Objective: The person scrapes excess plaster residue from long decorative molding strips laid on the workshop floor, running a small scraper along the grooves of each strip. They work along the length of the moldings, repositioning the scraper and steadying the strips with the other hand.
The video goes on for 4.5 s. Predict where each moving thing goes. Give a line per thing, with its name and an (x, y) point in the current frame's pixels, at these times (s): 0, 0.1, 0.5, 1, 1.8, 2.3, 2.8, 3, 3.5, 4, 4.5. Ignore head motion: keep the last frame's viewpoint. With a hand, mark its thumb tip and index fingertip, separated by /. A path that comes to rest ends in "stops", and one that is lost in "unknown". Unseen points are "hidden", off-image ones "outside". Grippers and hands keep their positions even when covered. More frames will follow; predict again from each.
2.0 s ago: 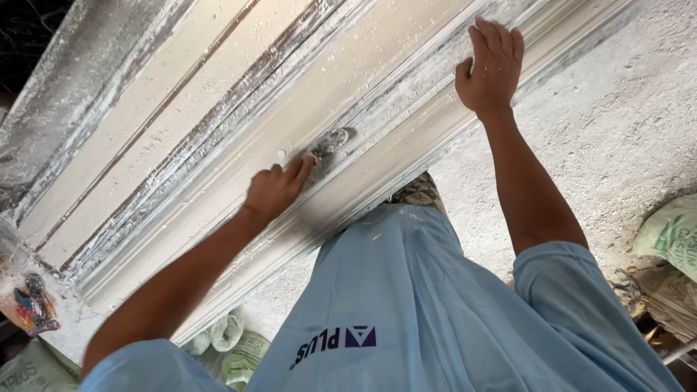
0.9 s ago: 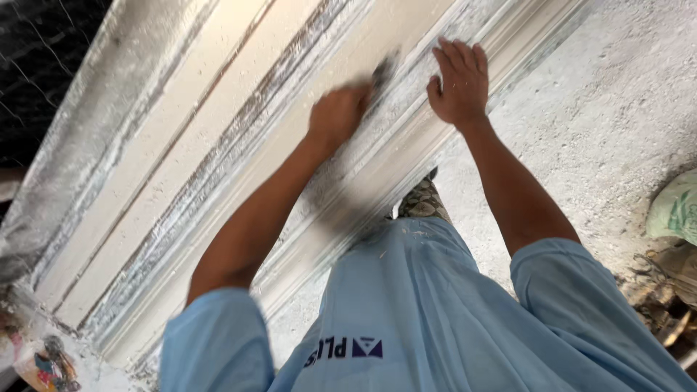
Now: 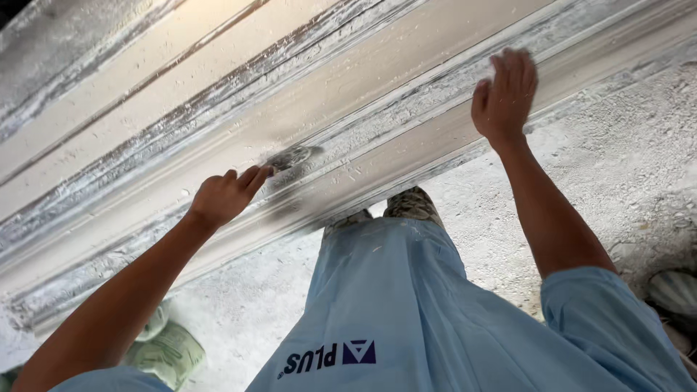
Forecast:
small metal scraper with purple handle: (281, 163) (305, 155) (341, 127) (432, 74) (370, 106) (467, 53) (426, 61) (431, 64) (528, 37) (484, 46) (438, 78)
left hand: (256, 184)/(271, 162) (296, 171)/(308, 149) (314, 146)/(331, 132) (407, 89)/(412, 87) (345, 129)/(367, 114) (448, 70)/(448, 73) (414, 72)/(397, 78) (420, 76)/(410, 73) (496, 65)/(505, 44) (464, 70)/(467, 63) (413, 96)/(432, 74)
right hand: (487, 84)/(494, 61) (486, 79)/(494, 56) (484, 81)/(492, 59) (488, 81)/(493, 56) (490, 85)/(494, 60) (490, 87)/(490, 71) (474, 90)/(471, 81) (505, 77)/(503, 63) (616, 11)/outside stops

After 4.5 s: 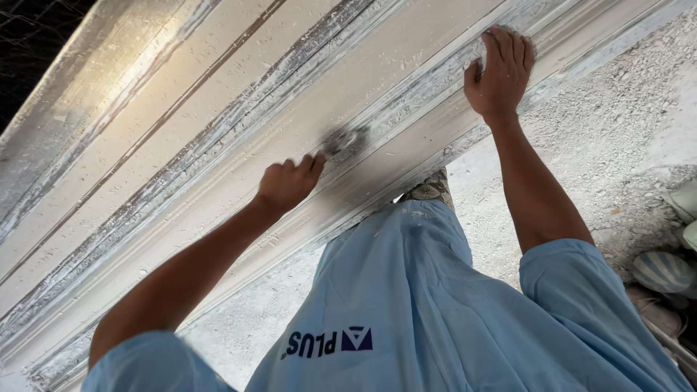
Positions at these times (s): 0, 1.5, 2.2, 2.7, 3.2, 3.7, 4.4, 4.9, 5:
small metal scraper with purple handle: (332, 147) (333, 126) (324, 136) (280, 188) (325, 143) (441, 55) (437, 60) (495, 22) (467, 44)
left hand: (314, 165)/(326, 144) (329, 141)/(324, 125) (316, 150)/(310, 137) (257, 201)/(273, 182) (300, 166)/(317, 149) (416, 78)/(431, 59) (416, 82)/(430, 58) (449, 65)/(459, 40) (447, 68)/(455, 45)
right hand: (479, 63)/(487, 37) (472, 65)/(475, 40) (486, 63)/(481, 42) (492, 61)/(485, 39) (492, 61)/(484, 37) (489, 66)/(486, 56) (559, 24)/(555, 18) outside outside

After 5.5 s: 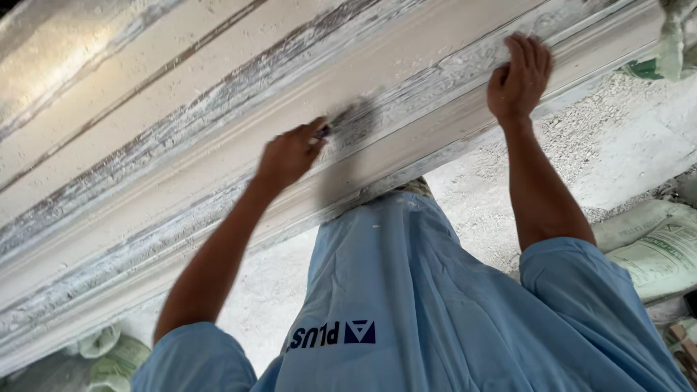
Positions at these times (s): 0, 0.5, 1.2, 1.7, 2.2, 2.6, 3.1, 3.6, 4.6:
small metal scraper with purple handle: (330, 125) (312, 130) (458, 55) (596, 0) (539, 7) (330, 194) (260, 317) (165, 327) (46, 320)
left hand: (322, 144)/(323, 122) (300, 148)/(302, 132) (440, 83)/(452, 53) (574, 21)/outside (524, 38)/(528, 6) (351, 206)/(327, 199) (274, 322)/(269, 317) (164, 330)/(177, 326) (74, 306)/(73, 304)
right hand: (511, 65)/(509, 35) (508, 58)/(511, 38) (498, 67)/(505, 43) (614, 1)/outside outside (509, 23)/(507, 5) (259, 264)/(263, 261) (193, 325)/(163, 320) (45, 327)/(46, 312)

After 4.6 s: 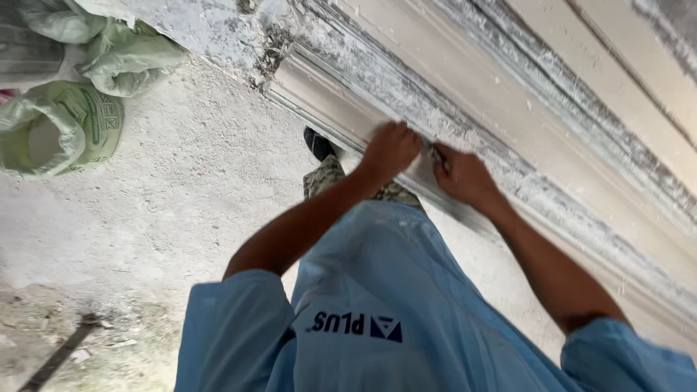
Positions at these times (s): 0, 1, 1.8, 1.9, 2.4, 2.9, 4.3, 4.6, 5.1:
small metal scraper with purple handle: (431, 151) (436, 167) (408, 147) (393, 131) (309, 77) (309, 96) (384, 102) (363, 101) (410, 141)
left hand: (414, 149)/(414, 145) (399, 142)/(397, 139) (362, 125)/(359, 122) (368, 122)/(365, 115) (307, 79)/(302, 68) (305, 96)/(303, 72) (362, 96)/(363, 84) (331, 82)/(353, 89) (390, 130)/(406, 134)
right hand: (439, 164)/(434, 143) (433, 171)/(429, 148) (402, 151)/(388, 121) (394, 142)/(382, 113) (330, 97)/(319, 73) (313, 70)/(310, 70) (436, 197)/(479, 213) (434, 202)/(481, 219) (431, 200)/(480, 218)

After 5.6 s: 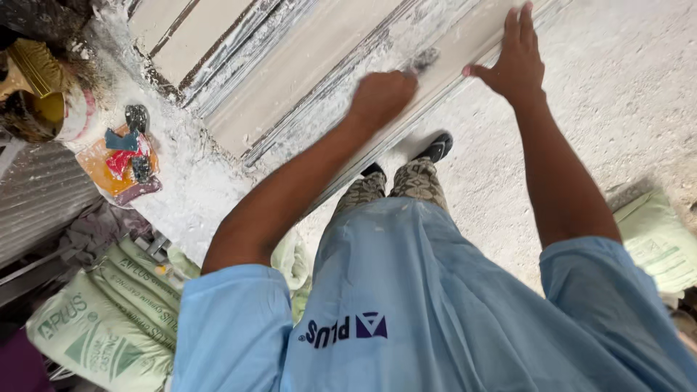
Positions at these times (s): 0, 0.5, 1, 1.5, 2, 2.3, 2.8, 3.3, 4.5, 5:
small metal scraper with purple handle: (417, 66) (376, 79) (373, 84) (353, 123) (387, 91) (495, 2) (431, 51) (401, 51) (429, 56) outside
left hand: (407, 83)/(408, 72) (367, 97)/(366, 88) (368, 99)/(368, 93) (331, 142)/(350, 120) (352, 127)/(372, 100) (475, 25)/(480, 8) (419, 70)/(447, 41) (400, 64)/(394, 53) (394, 92)/(416, 60) (449, 29)/(470, 2)
right hand: (468, 73)/(518, 12) (464, 77)/(517, 13) (461, 79)/(514, 13) (456, 83)/(509, 18) (450, 84)/(504, 17) (447, 90)/(500, 28) (504, 28)/outside (499, 25)/outside outside outside

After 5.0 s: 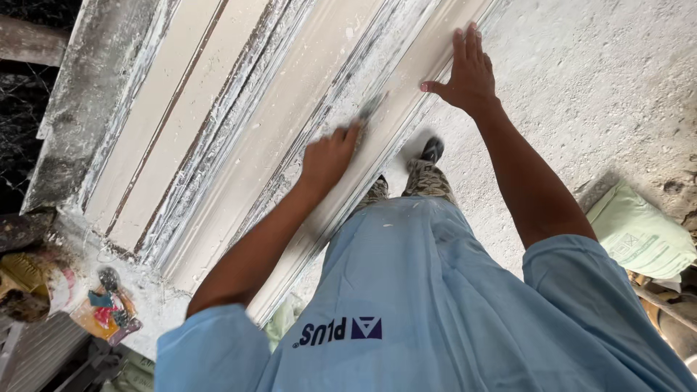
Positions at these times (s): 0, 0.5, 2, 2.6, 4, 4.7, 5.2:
small metal scraper with purple handle: (366, 113) (390, 61) (368, 109) (364, 90) outside outside (428, 15)
left hand: (340, 146)/(349, 124) (373, 84)/(375, 72) (353, 134)/(366, 101) (362, 110)/(356, 101) (450, 13)/(452, 6) outside (426, 39)/(423, 16)
right hand: (421, 89)/(461, 29) (410, 91)/(446, 34) (478, 10)/outside (483, 10)/outside (481, 15)/outside (470, 21)/outside outside

